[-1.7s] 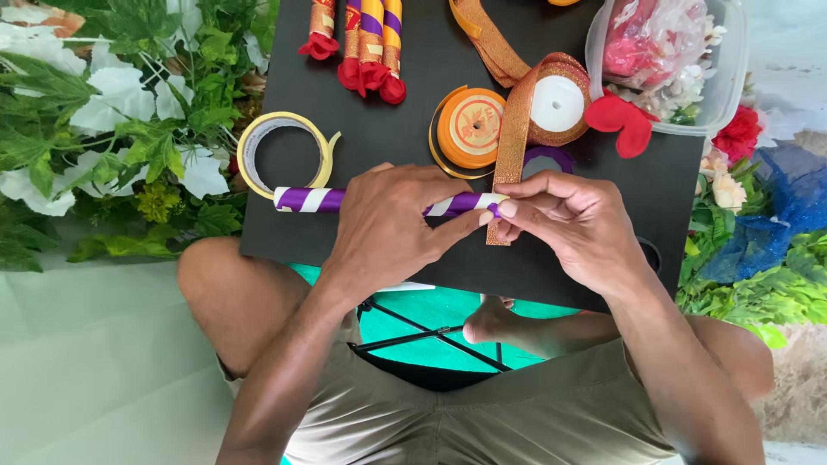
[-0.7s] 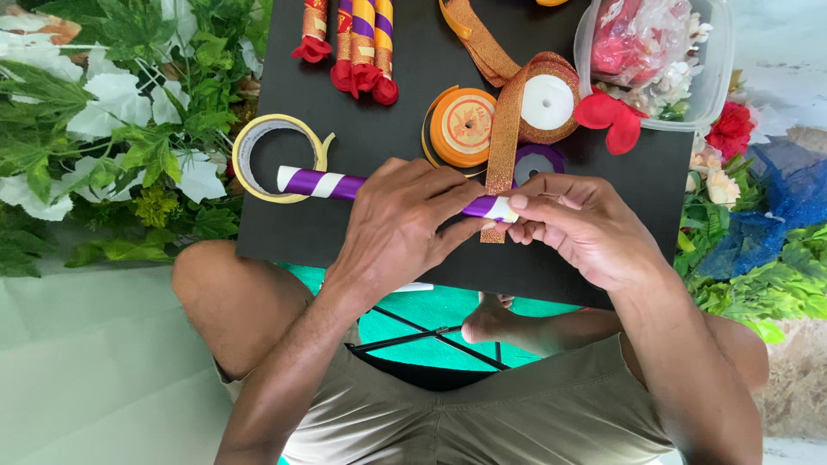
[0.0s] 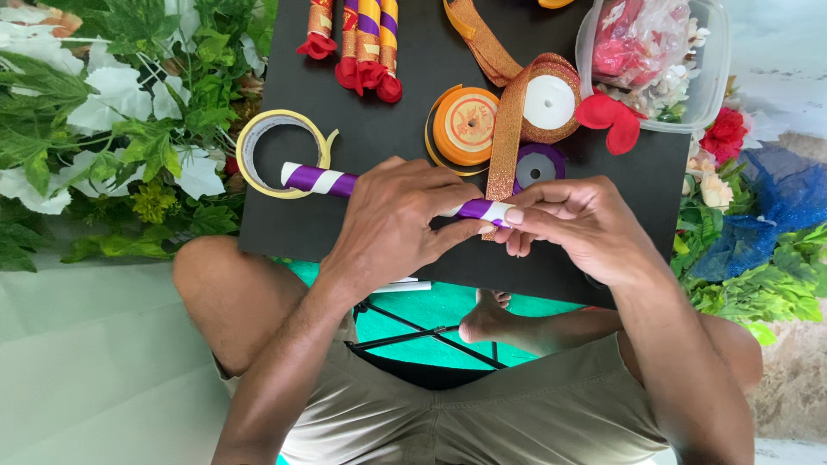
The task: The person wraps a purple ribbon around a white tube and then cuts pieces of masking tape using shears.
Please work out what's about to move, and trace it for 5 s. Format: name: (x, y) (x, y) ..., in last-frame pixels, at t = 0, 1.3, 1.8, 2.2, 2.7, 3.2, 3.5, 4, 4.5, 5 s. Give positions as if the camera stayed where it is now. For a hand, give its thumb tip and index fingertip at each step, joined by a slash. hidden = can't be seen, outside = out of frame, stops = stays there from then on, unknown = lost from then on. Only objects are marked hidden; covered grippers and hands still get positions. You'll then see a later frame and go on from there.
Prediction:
white tube wrapped in purple ribbon: (399, 195) (505, 123) (535, 87) (528, 87) (526, 93) stops
roll of yellow masking tape: (283, 154) (283, 154) (283, 154) (283, 154) (283, 154) (286, 165) (278, 298) (325, 295) stops
black-handled scissors: (610, 251) (610, 251) (610, 251) (610, 251) (610, 251) (616, 246) (637, 287) (421, 238) (342, 219) (335, 220)
right hand: (507, 218)/(496, 221) (551, 189)/(553, 171) (560, 143)/(568, 131) (548, 134)/(572, 123) (624, 234)/(647, 218) (614, 267)/(646, 253) (632, 304)/(642, 302) (401, 256)/(430, 247) (342, 238)/(366, 230) (345, 235)/(363, 231)

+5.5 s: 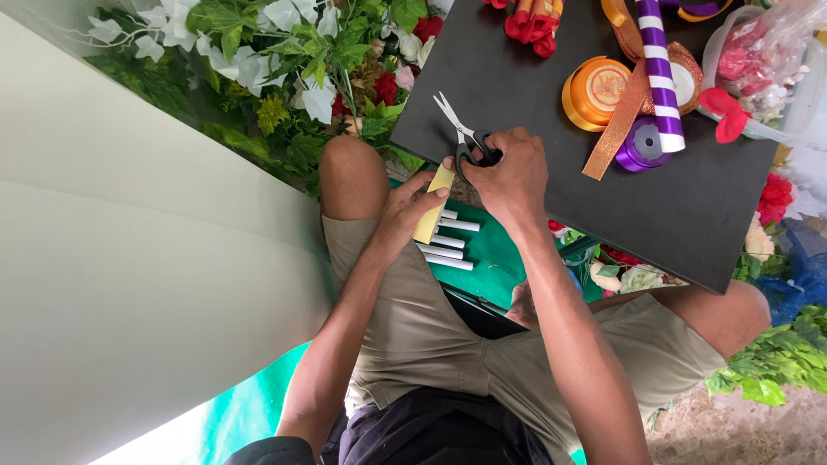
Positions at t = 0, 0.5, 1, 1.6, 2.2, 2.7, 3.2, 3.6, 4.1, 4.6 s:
roll of yellow masking tape: (433, 205) (432, 206) (433, 207) (426, 223) (412, 250) (422, 230) (429, 220) stops
black-handled scissors: (465, 134) (465, 137) (472, 142) (465, 137) (465, 135) (466, 136) (487, 153) (511, 202) (496, 196) (485, 191)
left hand: (447, 193)/(448, 185) (446, 193)/(446, 186) (448, 193)/(447, 188) (441, 209)/(442, 197) (432, 233)/(434, 220) (449, 197)/(451, 190) (447, 180)/(447, 194) (448, 181)/(453, 194) stops
right hand: (463, 158)/(477, 161) (462, 163)/(479, 163) (470, 164)/(486, 164) (463, 159)/(480, 162) (465, 158)/(483, 164) (465, 157)/(481, 161) (471, 178)/(503, 187) (500, 216)/(541, 240) (483, 207)/(527, 224) (463, 208)/(514, 225)

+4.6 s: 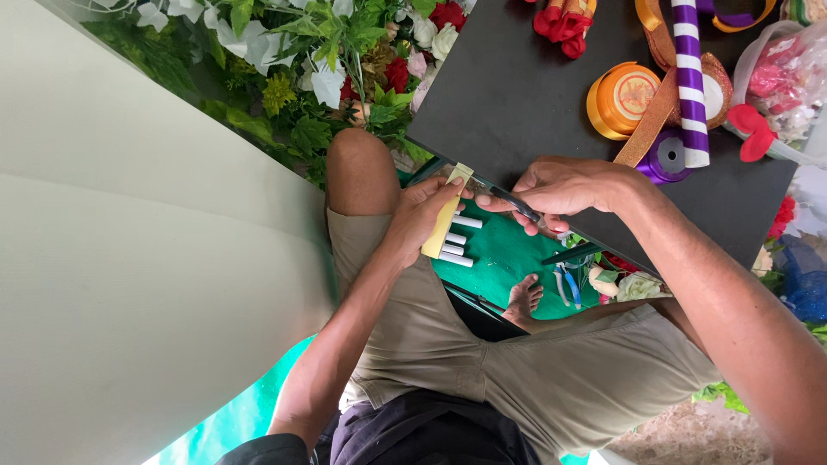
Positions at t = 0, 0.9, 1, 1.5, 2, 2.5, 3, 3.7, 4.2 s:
roll of yellow masking tape: (441, 220) (429, 229) (433, 233) (460, 224) stops
black-handled scissors: (501, 195) (498, 205) (515, 202) (507, 145) (493, 147) (503, 153) (543, 217) (521, 206) (521, 205)
left hand: (464, 180)/(465, 191) (451, 194)/(453, 201) (452, 201)/(454, 206) (484, 188)/(485, 197) stops
right hand: (477, 210)/(527, 231) (486, 225)/(539, 232) (495, 212)/(541, 225) (496, 172)/(519, 167) (495, 171)/(517, 170) (509, 180)/(525, 178) (526, 230)/(568, 258) (500, 222)/(550, 242) (502, 223)/(553, 239)

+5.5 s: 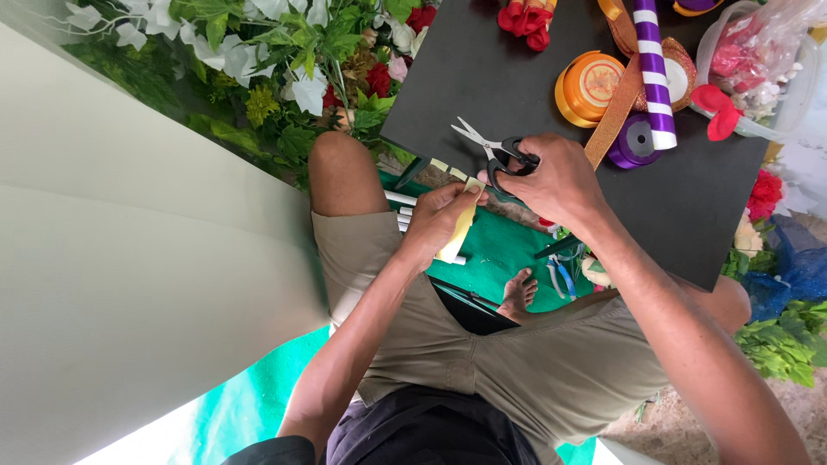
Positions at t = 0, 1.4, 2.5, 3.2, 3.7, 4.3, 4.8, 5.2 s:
roll of yellow masking tape: (456, 227) (457, 232) (455, 234) (454, 234) (454, 233) (471, 239) stops
black-handled scissors: (492, 150) (535, 218) (514, 209) (513, 209) (513, 207) (532, 162) (508, 165) (506, 165)
left hand: (480, 189)/(483, 195) (479, 193)/(485, 203) (479, 194)/(486, 201) (477, 193)/(485, 199) (477, 196)/(487, 200) (494, 201)/(501, 205) stops
right hand: (492, 177)/(512, 172) (521, 236)/(573, 257) (499, 228)/(551, 242) (499, 226)/(552, 238) (500, 224)/(550, 234) (530, 186)/(542, 190) (513, 185)/(534, 191) (506, 185)/(530, 190)

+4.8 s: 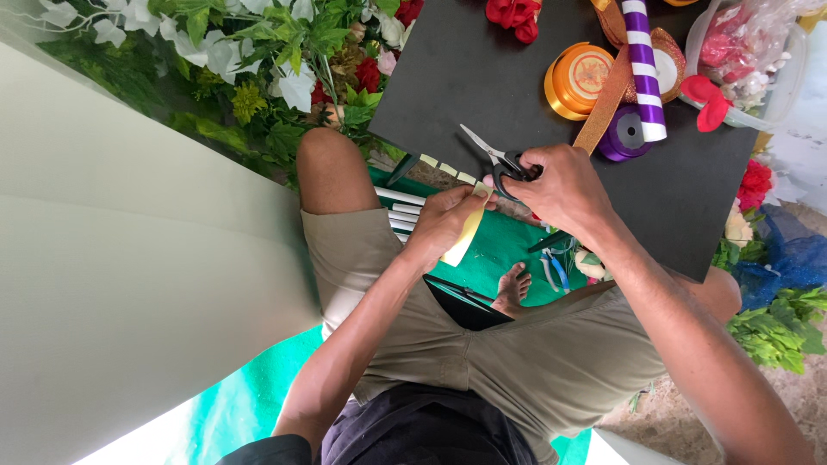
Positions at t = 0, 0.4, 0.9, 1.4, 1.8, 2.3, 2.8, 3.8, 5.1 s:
roll of yellow masking tape: (463, 232) (463, 232) (463, 231) (462, 231) (461, 231) (459, 237) (454, 252) (460, 234) (459, 236)
black-handled scissors: (499, 159) (497, 159) (492, 158) (504, 163) (499, 157) (495, 158) (496, 159) (496, 157) (526, 212)
left hand: (486, 193)/(493, 199) (489, 192)/(494, 199) (488, 192)/(493, 199) (486, 189)/(489, 199) (485, 196)/(486, 200) (485, 212)/(483, 210) (479, 237)/(476, 223) (483, 193)/(489, 203) (481, 199)/(486, 206)
right hand: (505, 179)/(526, 185) (498, 179)/(522, 184) (499, 182)/(515, 183) (515, 183)/(526, 184) (501, 180)/(519, 181) (497, 178)/(517, 182) (492, 180)/(518, 186) (498, 181)/(518, 185) (511, 231)/(561, 248)

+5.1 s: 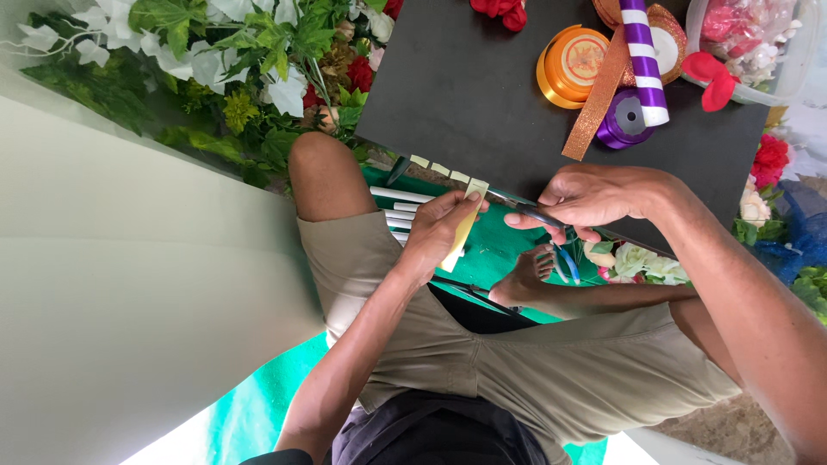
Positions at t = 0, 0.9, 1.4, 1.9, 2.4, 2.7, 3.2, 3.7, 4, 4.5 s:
roll of yellow masking tape: (457, 235) (457, 235) (456, 236) (451, 246) (477, 239) stops
black-handled scissors: (522, 208) (516, 207) (520, 206) (533, 219) (527, 161) (512, 159) (507, 160) (522, 166) (551, 221) (547, 218)
left hand: (477, 196)/(483, 203) (477, 195)/(483, 205) (478, 196)/(483, 203) (472, 208)/(479, 212) (502, 202)/(508, 205) (501, 201)/(507, 202) (502, 200)/(507, 202) (495, 202)/(501, 206) (497, 202)/(505, 215) (497, 203)/(507, 216)
right hand: (508, 228)/(561, 242) (505, 228)/(565, 240) (511, 227)/(567, 232) (515, 238)/(570, 240) (524, 190)/(545, 187) (508, 188)/(535, 186) (513, 186)/(537, 187) (536, 188)/(551, 189) (536, 246)/(607, 254) (542, 234)/(595, 256)

